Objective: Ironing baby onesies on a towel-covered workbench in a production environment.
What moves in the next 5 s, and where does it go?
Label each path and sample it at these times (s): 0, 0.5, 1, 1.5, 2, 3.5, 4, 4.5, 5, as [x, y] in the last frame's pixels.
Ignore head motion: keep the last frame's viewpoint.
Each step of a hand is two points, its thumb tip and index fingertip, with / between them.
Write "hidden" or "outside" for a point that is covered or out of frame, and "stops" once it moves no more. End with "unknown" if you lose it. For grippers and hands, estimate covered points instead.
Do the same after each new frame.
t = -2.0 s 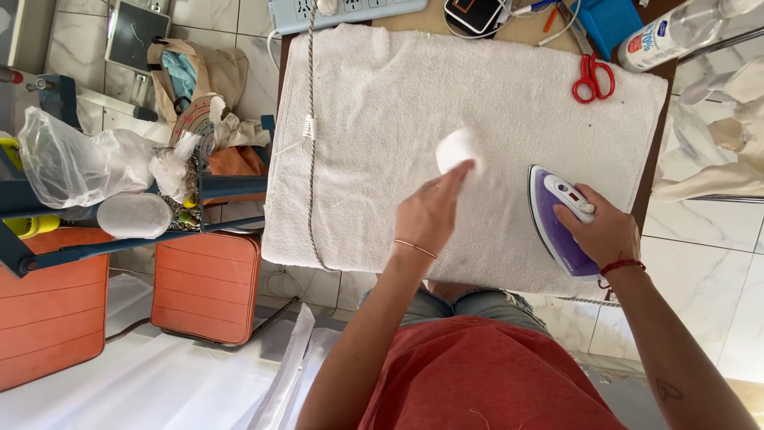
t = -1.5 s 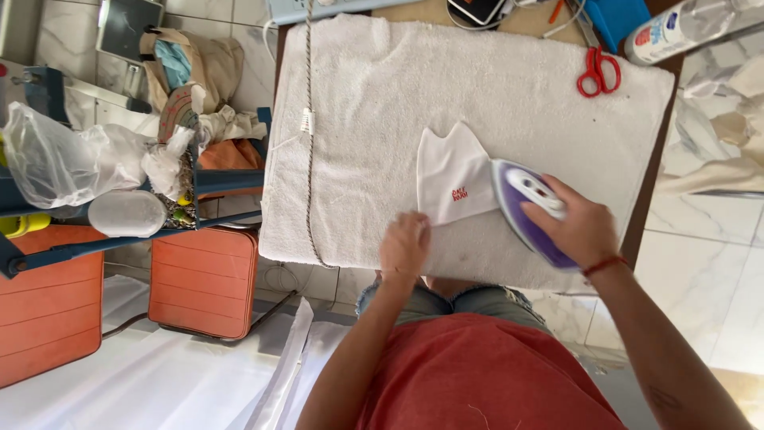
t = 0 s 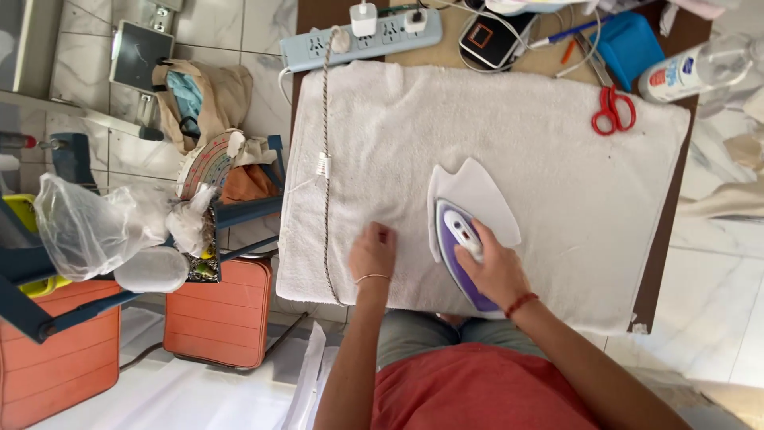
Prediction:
purple and white iron: [468, 257] [452, 232] [507, 234] [515, 237] [482, 194] [540, 254] [613, 274] [621, 271] [617, 266]
left hand: [394, 234]/[388, 239] [381, 234]/[375, 242] [380, 235]/[374, 242] [382, 234]/[376, 242] [381, 235]/[375, 242] [389, 229]/[384, 233] [456, 326]/[482, 307] [479, 308]/[489, 275] [460, 255]/[435, 220]
right hand: [456, 248]/[470, 221] [441, 228]/[454, 203] [494, 233]/[506, 206] [501, 227]/[516, 202] [466, 201]/[465, 175] [515, 291]/[494, 263] [607, 275]/[614, 246] [614, 267]/[621, 238] [615, 254]/[624, 231]

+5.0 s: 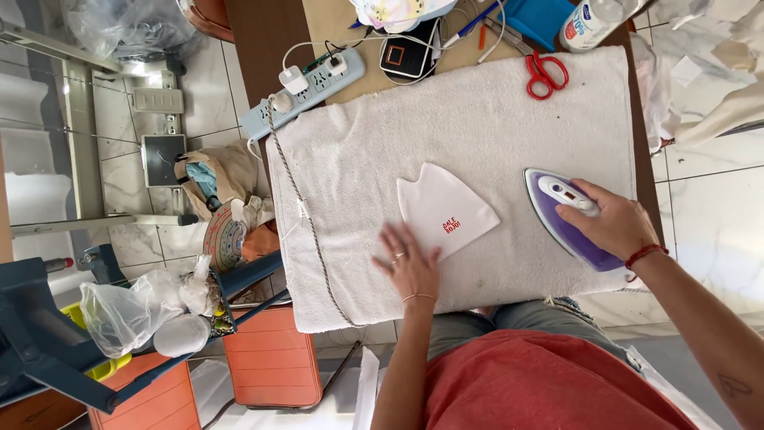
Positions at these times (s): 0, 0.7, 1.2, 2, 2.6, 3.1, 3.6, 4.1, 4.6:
purple and white iron: [573, 219] [425, 232] [442, 235] [471, 219] [544, 228] [590, 227] [578, 203] [569, 185] [558, 186]
white baby hat with red lettering: [444, 211] [444, 211] [444, 211] [444, 211] [444, 211] [441, 215] [540, 26] outside outside
left hand: [438, 250]/[401, 225] [375, 258]/[351, 239] [376, 257]/[352, 238] [375, 259]/[353, 240] [379, 260]/[372, 241] [431, 236]/[415, 242] outside outside outside
right hand: [562, 209]/[573, 183] [409, 232]/[405, 200] [425, 241]/[417, 210] [459, 223]/[455, 193] [536, 229]/[538, 196] [584, 213]/[590, 183] [578, 206]/[591, 174] [573, 196]/[589, 167] [560, 202]/[570, 176]

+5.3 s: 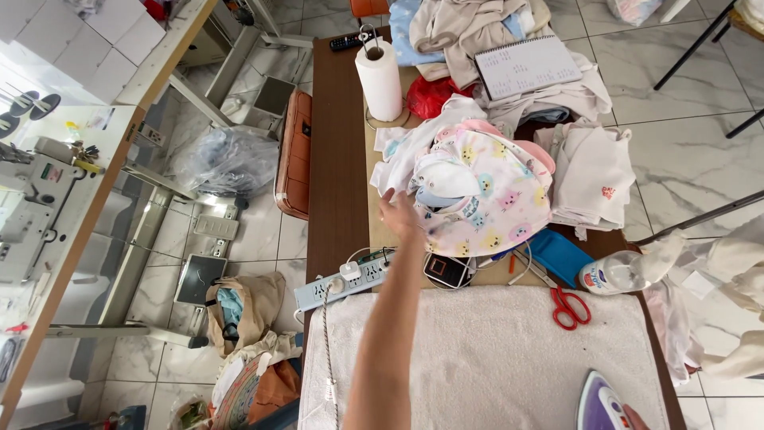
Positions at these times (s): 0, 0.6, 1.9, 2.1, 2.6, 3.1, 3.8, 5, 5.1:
purple and white iron: [603, 406] [613, 393] outside stops
white baby onesie with bear print: [403, 155] [352, 88] outside outside [471, 385] [477, 425] [474, 417] outside outside
left hand: [412, 193]/[398, 190] [376, 89]/[358, 64] outside outside [401, 421]/[381, 407] outside outside outside outside
right hand: [625, 416]/[632, 388] [657, 410]/[676, 377] outside outside outside outside outside outside outside

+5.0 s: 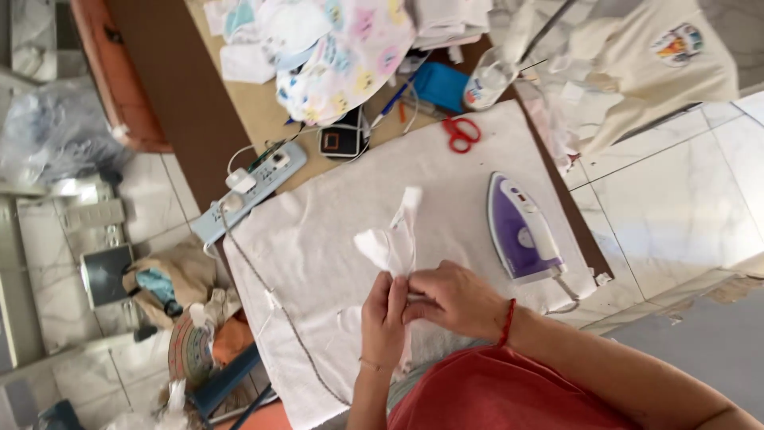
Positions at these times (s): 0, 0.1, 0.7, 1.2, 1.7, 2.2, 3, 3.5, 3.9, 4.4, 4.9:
purple and white iron: [522, 229] [522, 229] [522, 229] [522, 229] [522, 229] [522, 229] [522, 229] [522, 229] [522, 229] [522, 229] [435, 275]
white baby onesie with bear print: [394, 263] [404, 272] [444, 319] [437, 289] [408, 247] [404, 257] [402, 244] [414, 249] [423, 240] [415, 245] [405, 247]
left hand: [400, 281]/[397, 304] [406, 296]/[401, 322] [427, 361]/[430, 378] [335, 342]/[342, 356] [387, 286]/[385, 290] [366, 277]/[353, 277] [426, 342]/[416, 316] [436, 310]/[432, 307] [441, 289]/[430, 256] [453, 298]/[454, 270] [345, 271]/[339, 267]
right hand: [397, 311]/[413, 308] [408, 326]/[419, 323] [457, 390]/[465, 400] [575, 220]/[568, 214] [482, 192]/[485, 189] [471, 217]/[464, 217] [426, 256]/[441, 258] [456, 264]/[457, 251] [452, 263]/[459, 255] [516, 233]/[534, 211] [430, 299]/[419, 270]

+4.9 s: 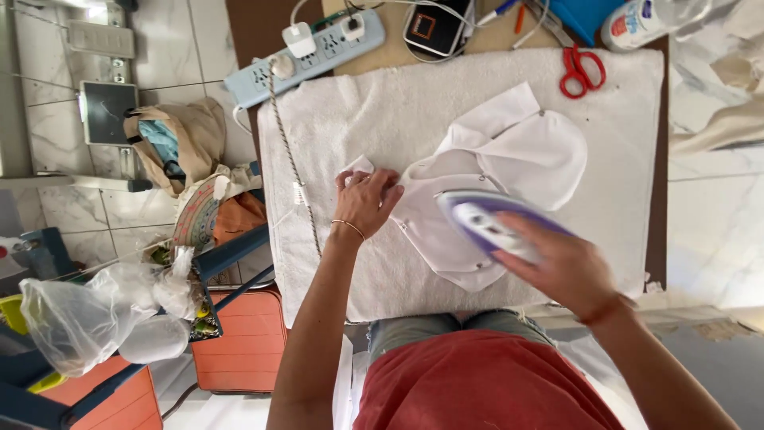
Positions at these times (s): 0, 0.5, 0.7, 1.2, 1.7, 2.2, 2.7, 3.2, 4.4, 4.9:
purple and white iron: [501, 227] [456, 219] [461, 225] [449, 209] [428, 215] [447, 213] [448, 226] [567, 253] [647, 242] [647, 242]
white baby onesie with bear print: [483, 185] [475, 179] [475, 180] [473, 179] [474, 176] [475, 180] [477, 183] [483, 193] [507, 281] [440, 227]
left hand: [400, 188]/[391, 182] [379, 195]/[368, 197] [375, 189]/[366, 196] [370, 186]/[363, 195] [368, 184]/[363, 192] [368, 186]/[364, 193] [370, 184]/[365, 191] [382, 208]/[373, 186] [438, 250]/[431, 245] [458, 167]/[444, 161]
right hand: [502, 252]/[502, 216] [449, 236]/[443, 212] [456, 246]/[444, 214] [445, 222]/[440, 190] [420, 227]/[420, 193] [441, 232]/[429, 199] [440, 245]/[432, 211] [563, 256]/[571, 220] [580, 296]/[572, 249] [551, 225]/[546, 209]

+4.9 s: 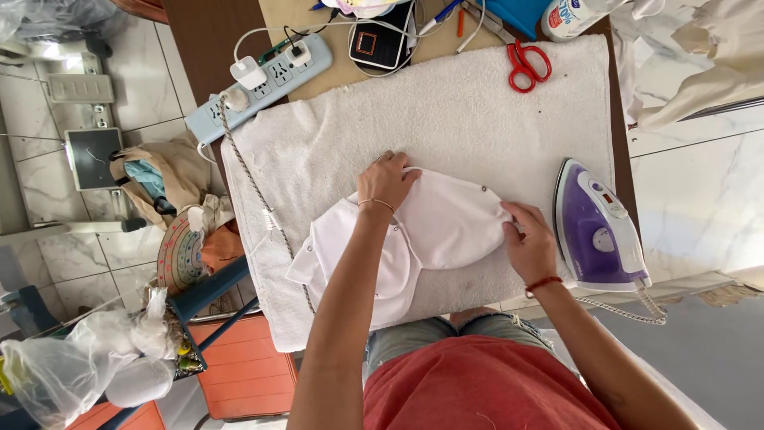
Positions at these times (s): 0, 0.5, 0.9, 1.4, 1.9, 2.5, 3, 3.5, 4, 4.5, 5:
purple and white iron: [598, 227] [592, 220] [583, 217] [585, 215] [583, 214] [509, 260] [497, 245] [508, 250] [412, 222] [496, 242] [487, 249]
white baby onesie with bear print: [406, 236] [399, 232] [394, 233] [397, 232] [396, 235] [400, 243] [406, 241] [398, 240] [381, 251] [393, 241] [391, 240]
left hand: [417, 175]/[402, 171] [480, 264]/[475, 234] [461, 234]/[455, 231] [469, 250]/[462, 236] [475, 266]/[482, 247] [446, 185]/[431, 162] [442, 173]/[432, 172] [389, 189]/[369, 190] [369, 174]/[358, 178] stops
right hand: [512, 221]/[504, 206] [602, 204]/[620, 196] [598, 199]/[612, 192] [597, 194]/[611, 188] [595, 194]/[609, 187] [505, 260]/[511, 229] [483, 237]/[493, 215] [496, 239]/[504, 214] [394, 221]/[399, 194] [487, 243]/[486, 215] [476, 277]/[447, 262]

